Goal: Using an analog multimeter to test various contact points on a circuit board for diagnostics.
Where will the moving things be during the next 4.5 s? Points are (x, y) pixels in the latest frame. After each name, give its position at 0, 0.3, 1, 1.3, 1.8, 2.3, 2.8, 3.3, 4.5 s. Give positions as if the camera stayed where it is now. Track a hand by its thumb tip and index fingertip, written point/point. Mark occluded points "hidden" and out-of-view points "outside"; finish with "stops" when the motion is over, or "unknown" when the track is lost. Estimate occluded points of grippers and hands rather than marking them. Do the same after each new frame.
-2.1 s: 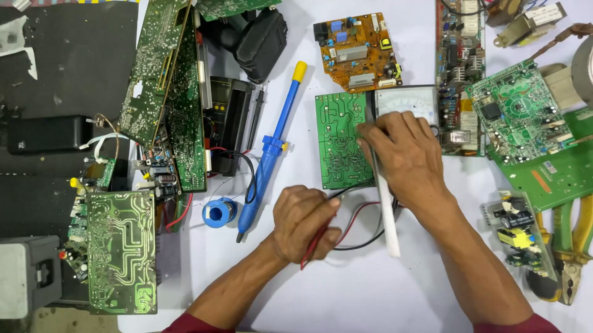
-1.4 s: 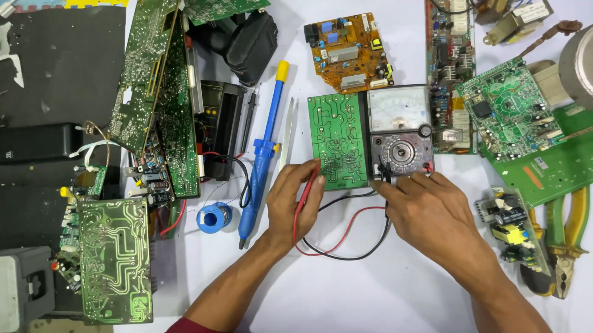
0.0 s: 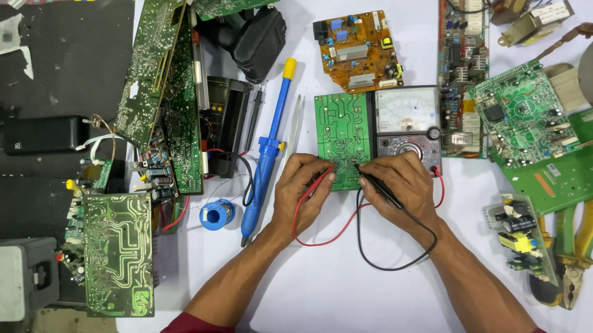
red multimeter probe: (317, 183) (318, 184) (319, 185) (318, 187) (324, 191) stops
black multimeter probe: (381, 189) (383, 190) (384, 192) (385, 192) (387, 194) (387, 193) (387, 191) (388, 192) (396, 196)
left hand: (333, 174)/(332, 163) (335, 174)/(335, 162) (337, 175)/(338, 165) (337, 176)/(337, 168) (343, 180)/(344, 169) (347, 180)/(347, 166) (344, 178)/(347, 167) (344, 176)/(347, 165) (345, 182)/(347, 173)
right hand: (360, 175)/(360, 168) (361, 176)/(361, 173) (362, 177)/(362, 176) (363, 177)/(363, 175) (365, 175)/(368, 176) (367, 176)/(369, 177) (367, 173)/(368, 174) (367, 172)/(368, 174) (369, 179)/(369, 183)

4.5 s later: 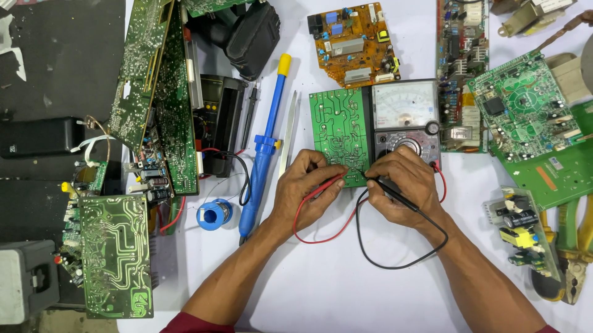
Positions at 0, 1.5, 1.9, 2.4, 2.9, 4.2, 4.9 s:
red multimeter probe: (322, 187) (319, 183) (321, 185) (317, 184) (316, 183) (313, 180) (309, 185)
black multimeter probe: (394, 193) (379, 193) (379, 192) (374, 191) (369, 186) (374, 188) (376, 188)
left hand: (342, 180)/(344, 170) (336, 174)/(340, 162) (339, 177)/(341, 165) (334, 174)/(336, 163) (332, 172)/(334, 161) (328, 169)/(328, 158) (328, 172)/(329, 165)
right hand: (366, 176)/(366, 180) (358, 176)/(357, 172) (357, 175)/(357, 171) (352, 176)/(353, 171) (350, 173)/(351, 166) (354, 171)/(354, 166) (356, 170)/(356, 166)

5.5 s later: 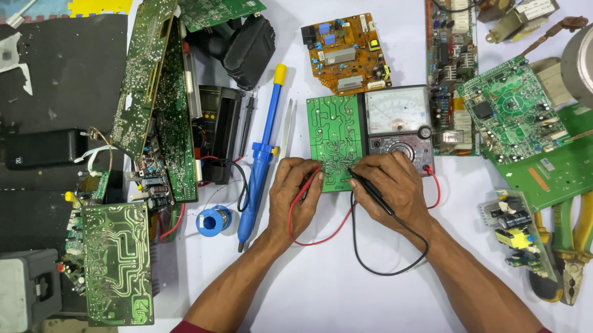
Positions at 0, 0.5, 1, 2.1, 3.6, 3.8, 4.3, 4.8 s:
red multimeter probe: (305, 188) (311, 190) (319, 192) (318, 189) (310, 183) (307, 202) hidden hidden
black multimeter probe: (372, 192) (380, 190) (376, 194) (378, 192) (366, 183) (364, 182) (363, 189) (362, 190)
left hand: (320, 173)/(320, 163) (329, 180)/(330, 169) (337, 182)/(339, 169) (334, 176)/(338, 161) (325, 168)/(325, 154) (328, 183)/(329, 166) outside/(420, 328) (409, 331)/(425, 320)
right hand: (350, 175)/(351, 173) (361, 170)/(364, 170) (354, 176)/(357, 176) (357, 171)/(363, 174) (343, 167)/(348, 165) (338, 166)/(342, 161) (343, 171)/(347, 167) (342, 172)/(348, 168)

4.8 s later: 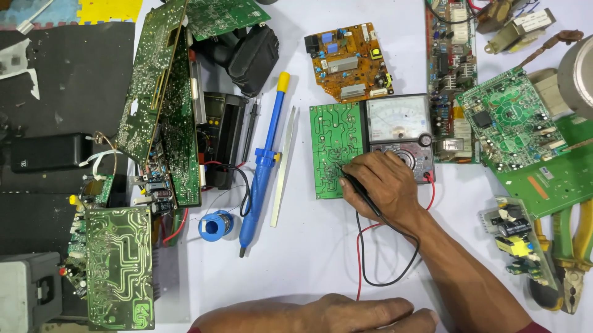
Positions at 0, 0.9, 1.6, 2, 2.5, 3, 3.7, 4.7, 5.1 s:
left hand: (407, 332)/(423, 322) (317, 169)/(319, 153) (326, 172)/(328, 159) (327, 173)/(329, 161) (327, 175)/(328, 165) (323, 179)/(323, 174) (323, 182)/(323, 178) (323, 179)/(323, 174) (321, 175)/(321, 168)

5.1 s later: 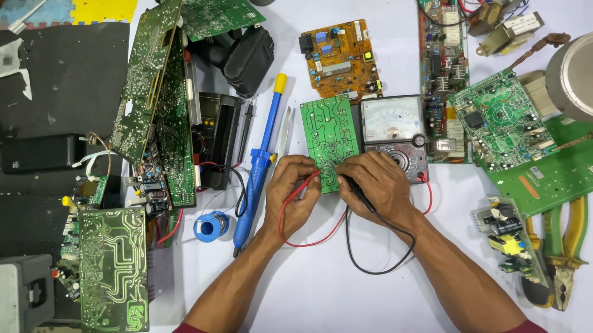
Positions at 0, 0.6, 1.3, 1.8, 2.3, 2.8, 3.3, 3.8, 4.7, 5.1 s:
black multimeter probe: (358, 192) (359, 193) (362, 201) (357, 202) (364, 203) (361, 200) (360, 200) (359, 197) (369, 188) (363, 192)
right hand: (337, 174)/(337, 174) (338, 175)/(337, 175) (336, 182)/(338, 184) (334, 188)/(334, 183) (342, 189)/(342, 189) (341, 180)/(339, 181) (339, 181)/(337, 180) (339, 179)/(337, 178) (347, 169)/(342, 170) (340, 175)/(339, 175)

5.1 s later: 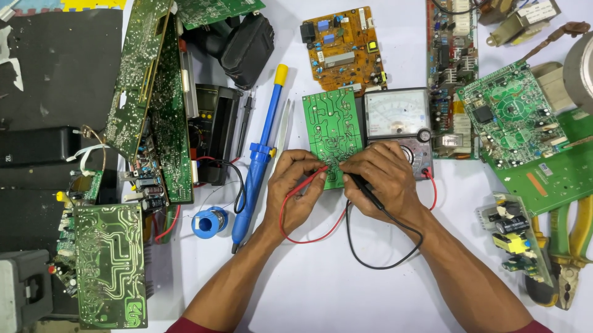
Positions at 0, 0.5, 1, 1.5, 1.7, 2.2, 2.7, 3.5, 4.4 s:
black multimeter probe: (366, 191) (370, 189) (369, 193) (369, 190) (366, 192) (360, 198) (358, 202) (358, 193) (366, 192)

